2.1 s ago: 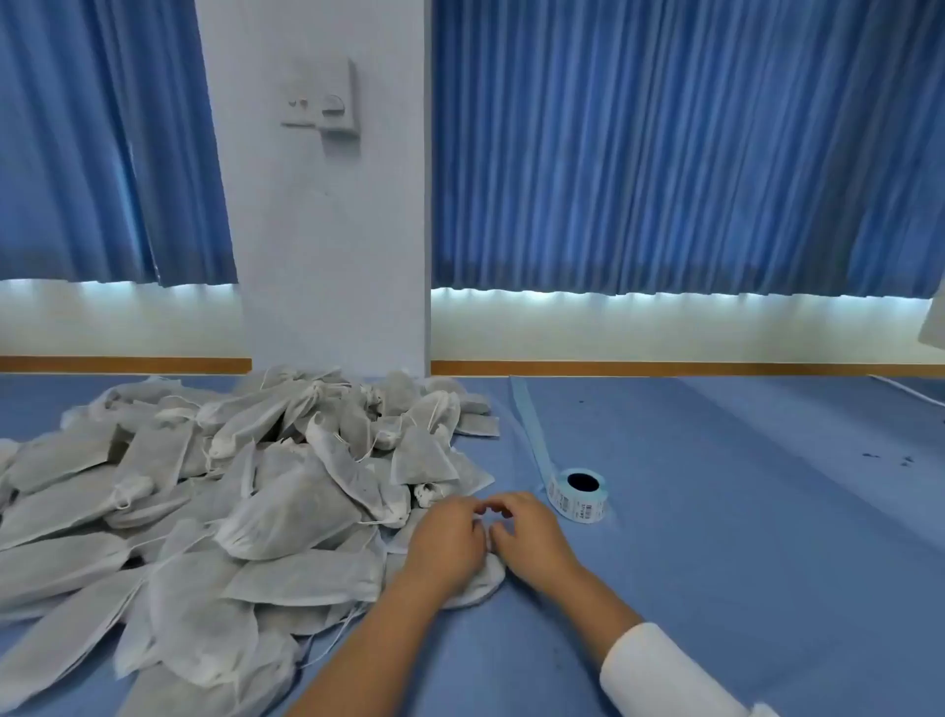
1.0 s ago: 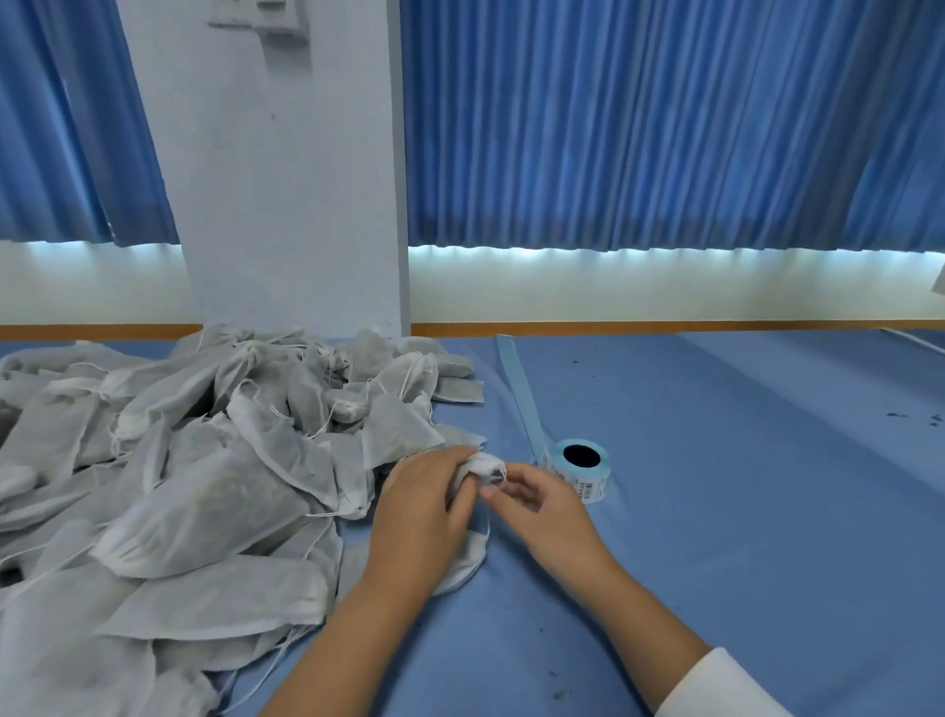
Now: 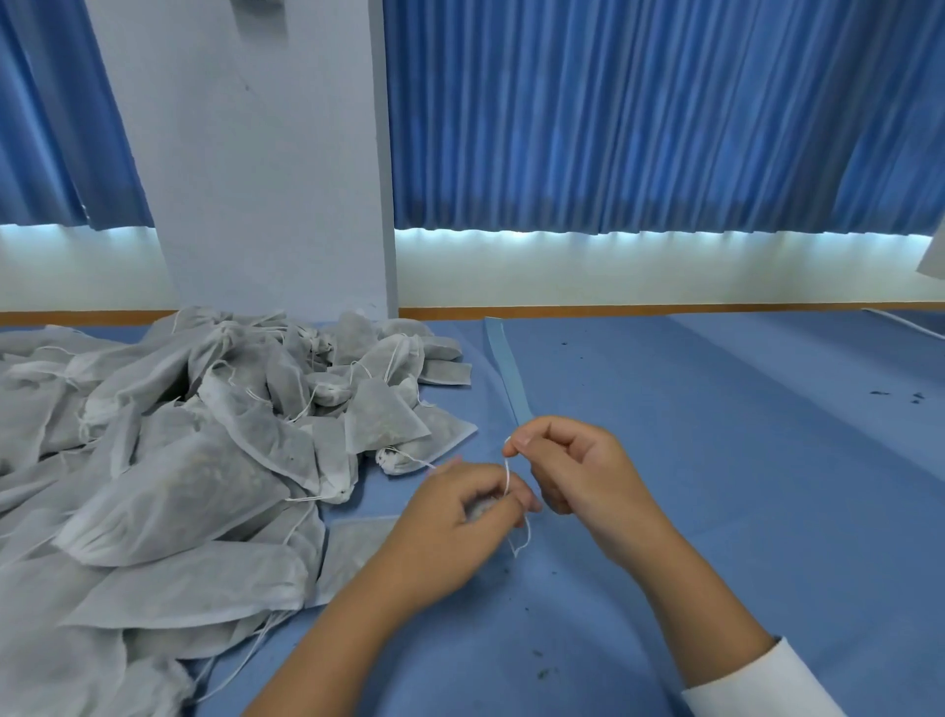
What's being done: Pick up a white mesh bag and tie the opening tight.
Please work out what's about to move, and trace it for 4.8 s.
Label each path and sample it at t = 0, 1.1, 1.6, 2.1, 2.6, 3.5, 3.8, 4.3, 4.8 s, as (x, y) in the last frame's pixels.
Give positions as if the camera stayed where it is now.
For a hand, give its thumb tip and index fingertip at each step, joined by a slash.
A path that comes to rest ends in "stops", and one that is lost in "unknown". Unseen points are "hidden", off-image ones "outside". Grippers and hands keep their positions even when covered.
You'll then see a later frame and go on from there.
white mesh drawstring bag: (484, 510) (530, 573) (516, 580) (527, 559) (520, 570) (514, 572) (514, 571) (530, 588) (513, 591)
left hand: (526, 495)/(543, 517) (503, 460)/(537, 489) (490, 491)/(508, 517) (494, 473)/(501, 488) (499, 493)/(498, 515) (489, 489)/(487, 514) (483, 492)/(491, 515) (490, 488)/(498, 502) (483, 491)/(507, 492)
right hand: (514, 434)/(505, 455) (530, 447)/(532, 431) (502, 479)/(488, 484) (521, 458)/(514, 475) (506, 490)/(474, 469) (490, 503)/(492, 485) (487, 496)/(474, 480) (497, 469)/(494, 466) (505, 454)/(499, 456)

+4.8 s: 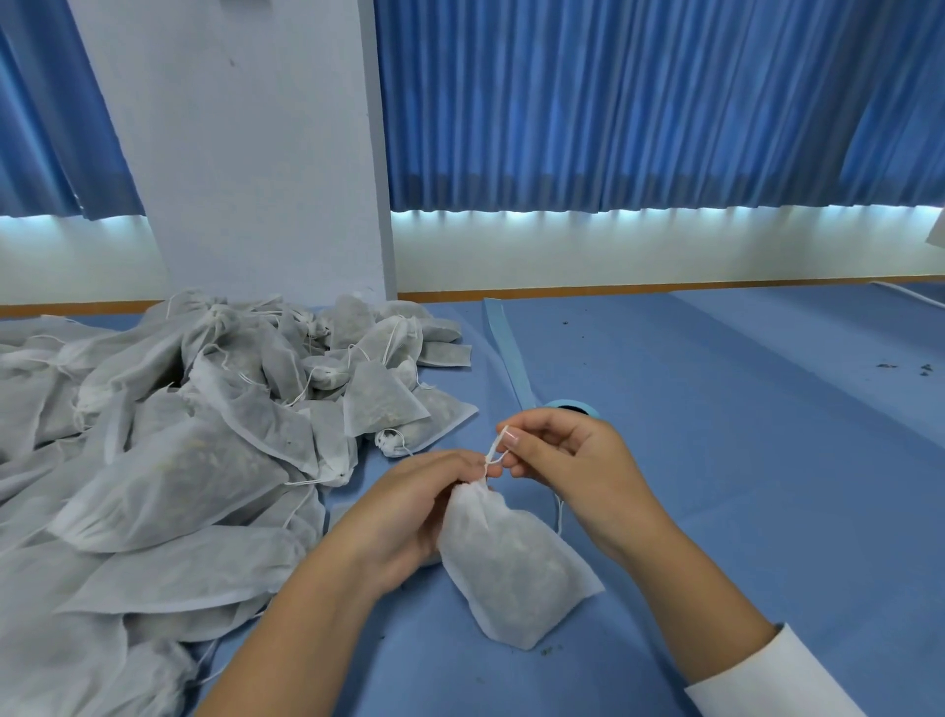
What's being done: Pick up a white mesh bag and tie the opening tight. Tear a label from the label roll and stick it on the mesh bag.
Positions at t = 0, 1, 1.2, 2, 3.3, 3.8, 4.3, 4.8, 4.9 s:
white mesh drawstring bag: (514, 569) (504, 616) (503, 614) (446, 465) (453, 442) (500, 463) (526, 511) stops
blue roll of barcode labels: (569, 409) (569, 409) (569, 409) (569, 409) (554, 432) (533, 444) (507, 460) stops
left hand: (483, 470)/(507, 471) (493, 448)/(513, 461) (480, 441)/(504, 452) (411, 422)/(426, 429) (470, 435)/(467, 464) (515, 483)/(515, 472) (507, 524)/(520, 513) (511, 527)/(526, 516) (515, 526)/(531, 518)
right hand: (504, 433)/(498, 434) (535, 412)/(528, 418) (531, 412)/(524, 420) (479, 467)/(475, 468) (555, 439)/(548, 406) (516, 463)/(508, 423) (524, 450)/(511, 432) (526, 451)/(516, 442) (526, 453)/(523, 440)

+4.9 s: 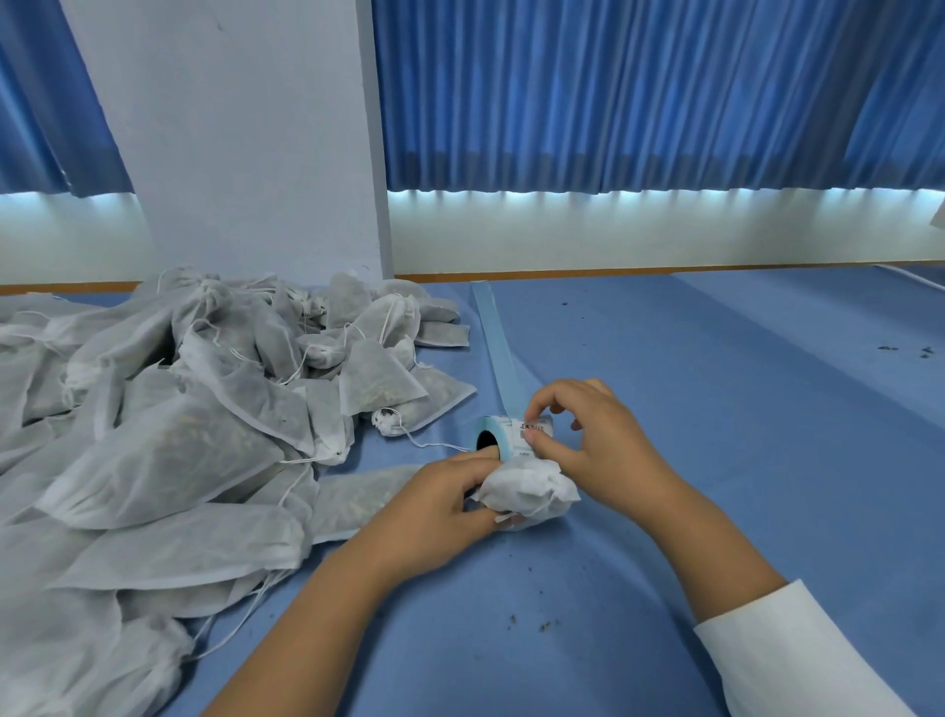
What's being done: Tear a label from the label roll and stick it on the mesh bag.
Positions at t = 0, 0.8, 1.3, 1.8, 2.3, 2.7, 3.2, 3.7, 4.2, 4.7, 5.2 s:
white mesh drawstring bag: (527, 492) (527, 495) (528, 496) (529, 496) (530, 500) (530, 495) (517, 476) (488, 426) (469, 421) (463, 419) (489, 443)
blue roll of barcode labels: (511, 439) (512, 445) (511, 447) (506, 446) (504, 452) (501, 450) (503, 442) (501, 456) (499, 474) stops
left hand: (514, 504)/(530, 496) (507, 506)/(522, 496) (508, 507)/(520, 500) (509, 508)/(532, 481) (504, 507)/(540, 476) (504, 505)/(533, 470) (496, 489)/(522, 458) (499, 434)/(498, 423) (481, 424)/(488, 419) (473, 421)/(465, 421) (506, 465)/(495, 420)
right hand: (525, 431)/(522, 418) (532, 431)/(517, 410) (533, 435)/(525, 421) (524, 438)/(514, 424) (514, 441)/(501, 429) (519, 428)/(514, 427) (553, 386)/(543, 384) (570, 390)/(571, 343) (549, 387)/(548, 356) (509, 432)/(521, 378) (511, 433)/(536, 407)

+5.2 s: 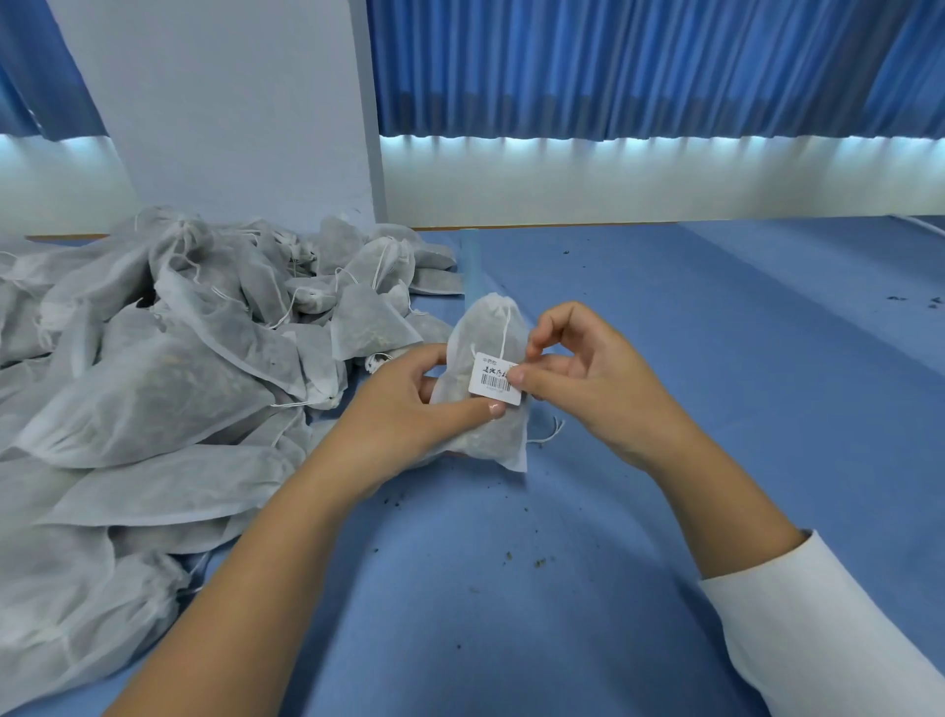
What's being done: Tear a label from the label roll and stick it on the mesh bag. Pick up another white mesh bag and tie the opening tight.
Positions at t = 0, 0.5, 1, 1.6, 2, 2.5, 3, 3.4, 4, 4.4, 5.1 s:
white mesh drawstring bag: (486, 381) (489, 381) (492, 366) (493, 339) (628, 305) (645, 325) stops
white mesh drawstring bag: (322, 436) (322, 436) (322, 436) (322, 436) (322, 436) (429, 418) (438, 412) (447, 436) (434, 439) (424, 441) (444, 470)
left hand: (503, 406)/(492, 361) (494, 369)/(493, 360) (474, 350)/(482, 358) (434, 328)/(446, 352) (406, 399)/(409, 372) (440, 404)/(432, 408) (427, 398)/(418, 419) (468, 381)/(462, 408) (453, 387)/(465, 414) (471, 379)/(502, 384) (516, 399)/(512, 440)
right hand: (509, 374)/(535, 347) (501, 377)/(533, 358) (507, 350)/(498, 377) (510, 351)/(547, 345) (612, 322)/(628, 296) (518, 379)/(525, 378) (467, 416)/(465, 398) (474, 405)/(469, 409) (488, 379)/(482, 388) (493, 371)/(475, 367) (493, 364)/(490, 364)

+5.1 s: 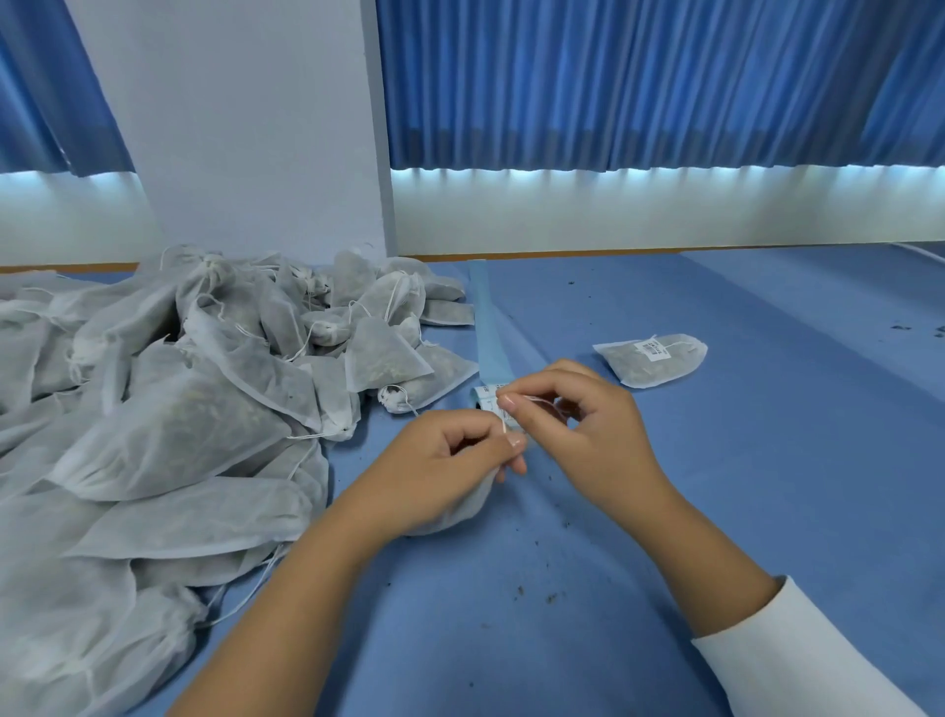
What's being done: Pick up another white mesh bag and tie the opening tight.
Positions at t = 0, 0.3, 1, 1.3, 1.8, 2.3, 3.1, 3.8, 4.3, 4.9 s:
white mesh drawstring bag: (459, 509) (440, 498) (439, 498) (440, 498) (437, 510) (431, 510) (427, 510) (425, 520) (432, 542) (437, 534)
left hand: (525, 434)/(523, 474) (493, 410)/(525, 430) (489, 419)/(502, 450) (503, 420)/(513, 439) (519, 422)/(507, 431) (494, 413)/(499, 434) (480, 410)/(488, 436) (477, 426)/(479, 450) (485, 415)/(492, 435) (476, 416)/(489, 405)
right hand: (503, 399)/(500, 399) (515, 400)/(516, 390) (499, 414)/(490, 425) (507, 401)/(498, 419) (514, 394)/(503, 414) (501, 432)/(478, 396) (491, 429)/(484, 428) (488, 438)/(480, 429) (502, 409)/(498, 405) (513, 389)/(510, 386)

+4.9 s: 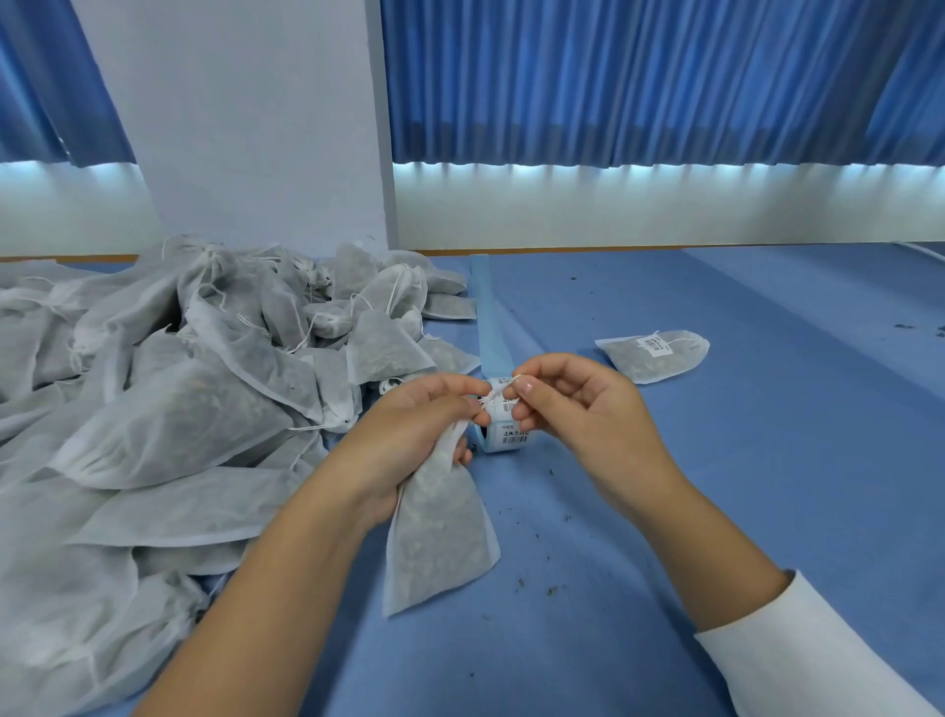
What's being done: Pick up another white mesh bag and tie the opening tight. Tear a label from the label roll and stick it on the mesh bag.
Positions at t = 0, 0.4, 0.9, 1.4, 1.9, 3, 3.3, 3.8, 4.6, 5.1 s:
white mesh drawstring bag: (439, 525) (434, 529) (442, 544) (453, 492) (453, 443) (475, 417) (434, 415) (454, 436) (487, 457) (489, 461)
left hand: (478, 409)/(491, 398) (475, 393)/(483, 400) (485, 377)/(494, 393) (405, 346)/(437, 364) (391, 323)/(435, 352) (469, 382)/(475, 392) (436, 380)/(431, 392) (468, 403)/(467, 415) (485, 454)/(500, 433) (487, 463)/(501, 441)
right hand: (515, 382)/(512, 379) (522, 375)/(519, 373) (545, 360)/(540, 359) (504, 387)/(503, 389) (480, 415)/(476, 417) (518, 386)/(499, 374) (530, 398)/(517, 370) (518, 404)/(508, 394) (519, 408)/(513, 384) (519, 408)/(514, 392)

